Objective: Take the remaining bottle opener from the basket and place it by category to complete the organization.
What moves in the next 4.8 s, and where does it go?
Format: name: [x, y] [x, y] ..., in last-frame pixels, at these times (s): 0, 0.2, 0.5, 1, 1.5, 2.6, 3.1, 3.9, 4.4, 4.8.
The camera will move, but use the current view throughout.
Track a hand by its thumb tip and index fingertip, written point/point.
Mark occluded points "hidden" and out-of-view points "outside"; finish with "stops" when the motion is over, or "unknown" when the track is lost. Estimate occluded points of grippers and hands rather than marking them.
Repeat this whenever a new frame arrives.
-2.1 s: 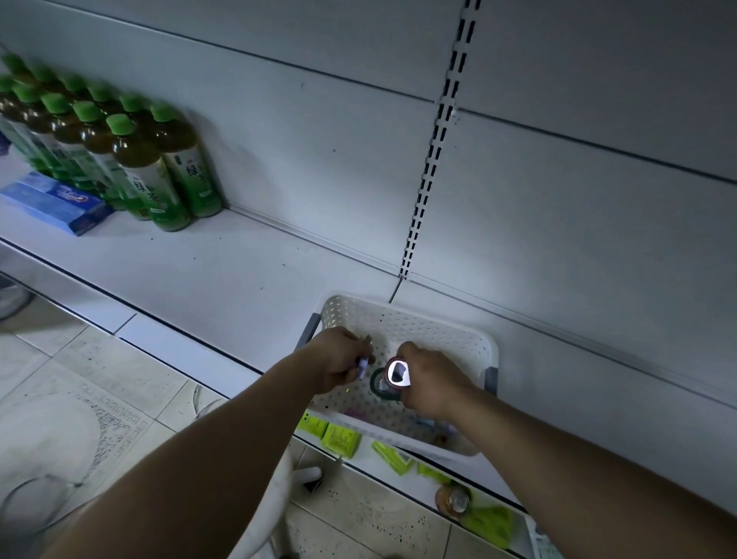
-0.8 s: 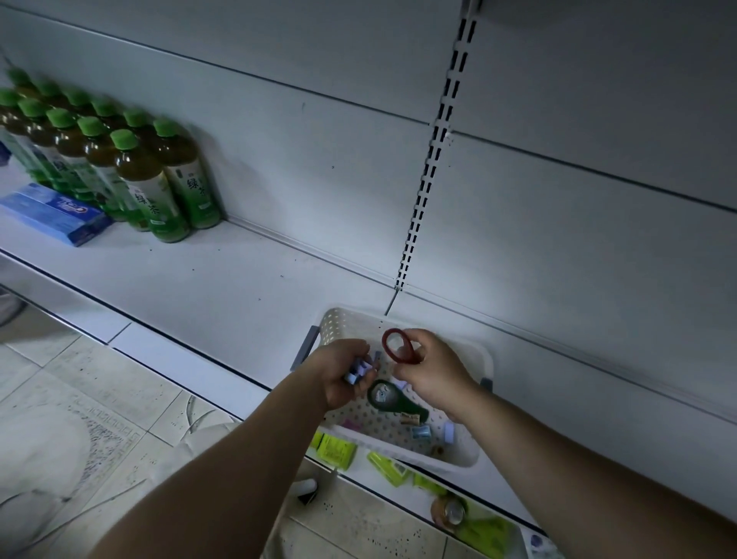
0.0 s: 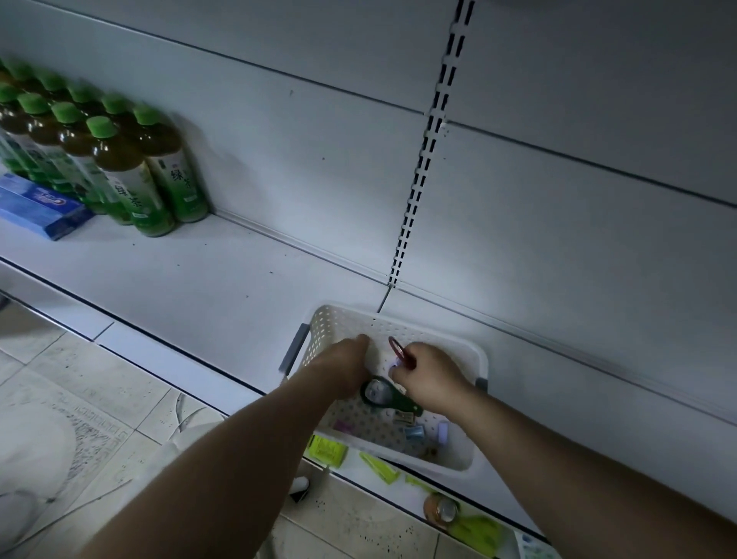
red bottle opener: [402, 354] [407, 354] [400, 374] [398, 399] [418, 352] [416, 329] [424, 426] [416, 433] [398, 320] [404, 367]
handful of small pencil sharpeners: [350, 385] [350, 388] [350, 394] hidden hidden [381, 359] [354, 359] [353, 361] [366, 356] [352, 352]
left hand: [369, 366]/[364, 344] [363, 365]/[363, 362] [354, 382]/[358, 387] [361, 429]/[363, 413] [366, 391]/[363, 385] [383, 325]/[398, 337] [361, 328]/[369, 336] [360, 329]/[370, 333] [368, 327]/[384, 340] [357, 324]/[364, 330]
right hand: [390, 366]/[399, 368] [395, 361]/[392, 352] [400, 384]/[401, 383] [404, 418]/[408, 392] [403, 370]/[420, 375] [402, 326]/[395, 318] [450, 433]/[437, 407] [433, 432]/[434, 421] [376, 332]/[386, 330] [406, 381]/[408, 367]

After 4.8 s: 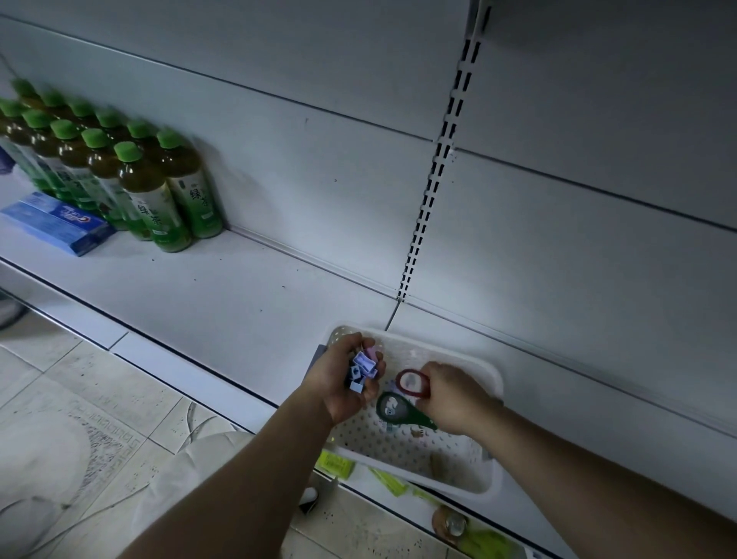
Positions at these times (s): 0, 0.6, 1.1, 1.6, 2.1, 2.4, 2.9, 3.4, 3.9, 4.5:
red bottle opener: [415, 384] hidden hidden [426, 404] [426, 404] hidden hidden hidden [423, 394] [424, 366]
green bottle opener: [403, 411] [403, 411] [403, 411] [403, 411] [403, 411] [403, 411] [403, 411] [407, 405] [408, 408] [428, 368]
handful of small pencil sharpeners: [363, 368] [361, 376] [366, 376] [359, 361] [357, 367] [357, 370] [352, 358] [350, 358] [350, 356] [333, 353]
left hand: [368, 340]/[374, 346] [364, 351]/[368, 361] [371, 343]/[385, 358] [361, 330]/[375, 337] [356, 332]/[371, 340] [360, 333]/[379, 343] [351, 326]/[364, 330] [352, 325]/[366, 330] [350, 322]/[366, 329] [342, 316]/[348, 323]
right hand: [416, 396]/[417, 382] [403, 408]/[384, 369] [373, 358]/[369, 336] [446, 463]/[407, 452] [387, 351]/[397, 330] [372, 352]/[371, 333] [391, 381]/[384, 346] [407, 420]/[412, 386] [419, 430]/[434, 382] [432, 388]/[430, 376]

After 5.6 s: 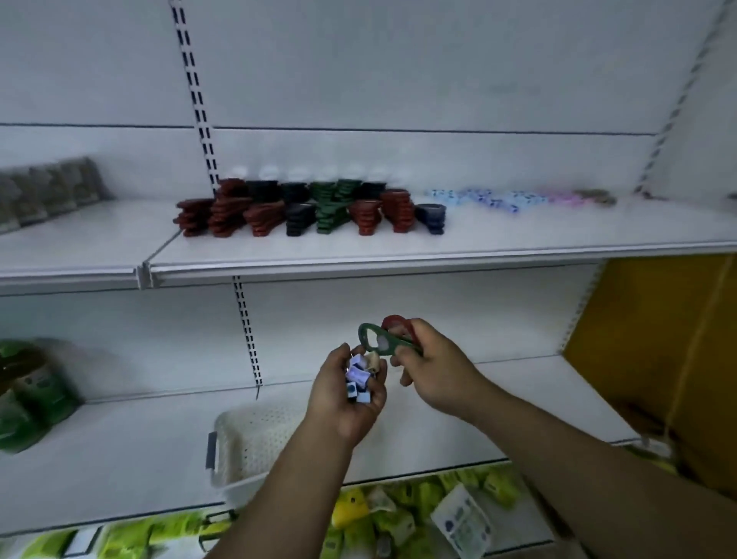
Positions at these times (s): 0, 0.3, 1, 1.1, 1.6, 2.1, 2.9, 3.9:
red bottle opener: [400, 328] [596, 308] outside [695, 189] hidden hidden [681, 221] [681, 221]
green bottle opener: [386, 341] [583, 318] [720, 205] [672, 205] outside stops
handful of small pencil sharpeners: [360, 377] [510, 361] [589, 225] [565, 211] [555, 197] [576, 209] [583, 211] [604, 211]
tan pencil sharpener: hidden hidden hidden hidden hidden hidden [633, 186] [647, 200]
left hand: [355, 346]/[368, 349] [503, 326]/[519, 328] [575, 195]/[605, 204] [551, 182]/[578, 191] [551, 169]/[563, 175] [584, 177]/[587, 193] [602, 216]/[590, 203] [620, 209]/[607, 200]
right hand: [399, 340]/[387, 335] [576, 320]/[560, 298] [712, 202]/[697, 197] [675, 202]/[661, 191] [604, 190]/[605, 157] [579, 215]/[570, 198] [628, 190]/[615, 176] [651, 196]/[632, 187]

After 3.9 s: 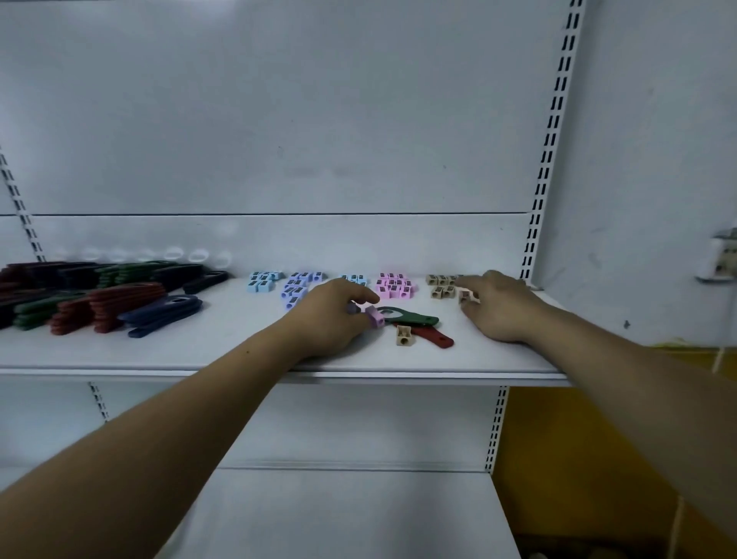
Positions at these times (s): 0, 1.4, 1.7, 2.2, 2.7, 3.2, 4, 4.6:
tan pencil sharpener: [404, 335] [475, 303] hidden hidden hidden hidden [468, 299] [468, 299]
pink pencil sharpener: [375, 318] [404, 326] [409, 331] [406, 315] [399, 306] [397, 306] hidden hidden
purple pencil sharpener: hidden hidden hidden [372, 325] [356, 323] [340, 322] [323, 324] [309, 317]
left hand: [377, 313]/[381, 299] [412, 327]/[412, 308] [396, 325]/[401, 319] [361, 327]/[357, 321] [352, 324]/[356, 314] [345, 322]/[343, 316] [299, 323]/[306, 321] [270, 323]/[287, 309]
right hand: [460, 294]/[452, 279] [468, 304]/[472, 289] [459, 296]/[454, 288] [399, 320]/[394, 308] [388, 314]/[383, 303] [402, 305]/[393, 302] [327, 325]/[333, 325] [308, 320]/[302, 311]

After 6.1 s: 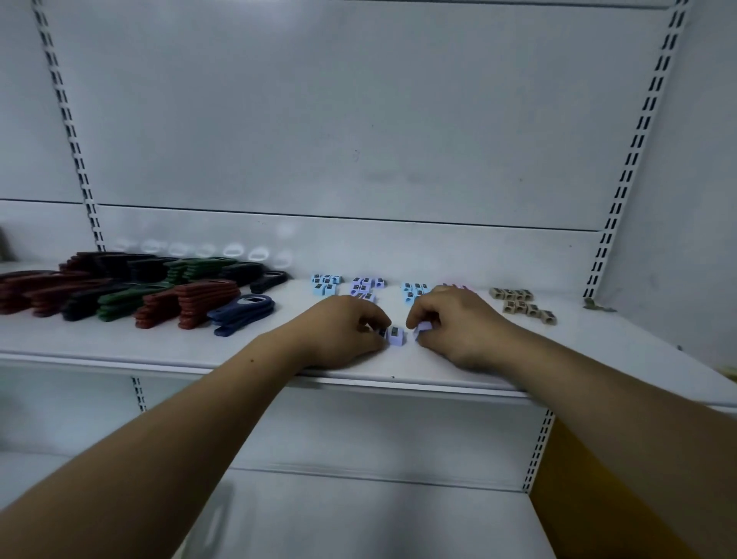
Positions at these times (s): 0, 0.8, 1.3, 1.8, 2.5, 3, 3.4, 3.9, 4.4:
purple pencil sharpener: [395, 335] [377, 342] [381, 316] [376, 303] [366, 296] hidden hidden hidden hidden
left hand: [385, 336]/[392, 320] [344, 329]/[347, 320] [365, 321]/[365, 320] [355, 316]/[354, 318] [350, 315]/[343, 324] [352, 311]/[360, 312] [339, 313]/[345, 301] [334, 328]/[329, 306] [331, 328]/[331, 313]
right hand: [419, 328]/[403, 321] [383, 334]/[367, 322] [400, 313]/[401, 327] [390, 304]/[386, 310] [382, 300]/[378, 303] [379, 298]/[375, 297] [365, 299]/[349, 304] [397, 300]/[375, 294] [345, 323]/[340, 314]

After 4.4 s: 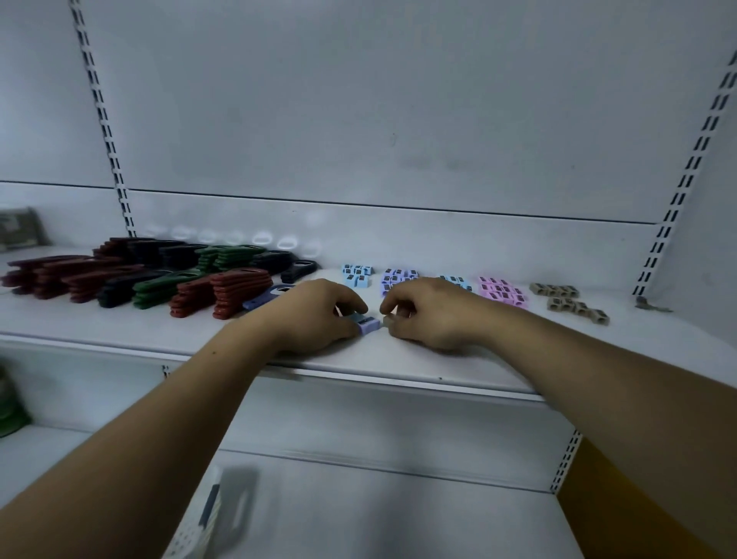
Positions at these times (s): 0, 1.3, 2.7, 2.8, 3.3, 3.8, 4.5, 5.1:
purple pencil sharpener: [370, 325] [428, 298] [429, 296] [429, 296] hidden hidden hidden hidden
tan pencil sharpener: [388, 320] [388, 320] [437, 333] [461, 317] [587, 337] [589, 331] [591, 323] hidden
light blue pencil sharpener: hidden hidden [393, 326] [400, 325] [492, 344] [492, 349] [439, 336] [432, 338]
light blue pencil sharpener: hidden hidden hidden hidden [368, 325] [381, 329] [401, 334] [390, 325]
left hand: [370, 323]/[368, 307] [373, 323]/[374, 303] [404, 332]/[406, 325] [415, 332]/[412, 326] [513, 353]/[496, 343] [407, 319]/[416, 300] [398, 330]/[399, 313] [383, 311]/[389, 313]
right hand: [384, 319]/[377, 308] [433, 297]/[433, 301] [427, 330]/[435, 325] [450, 315]/[460, 313] [575, 338]/[575, 335] [541, 312]/[530, 296] [434, 345]/[442, 332] [484, 317]/[474, 308]

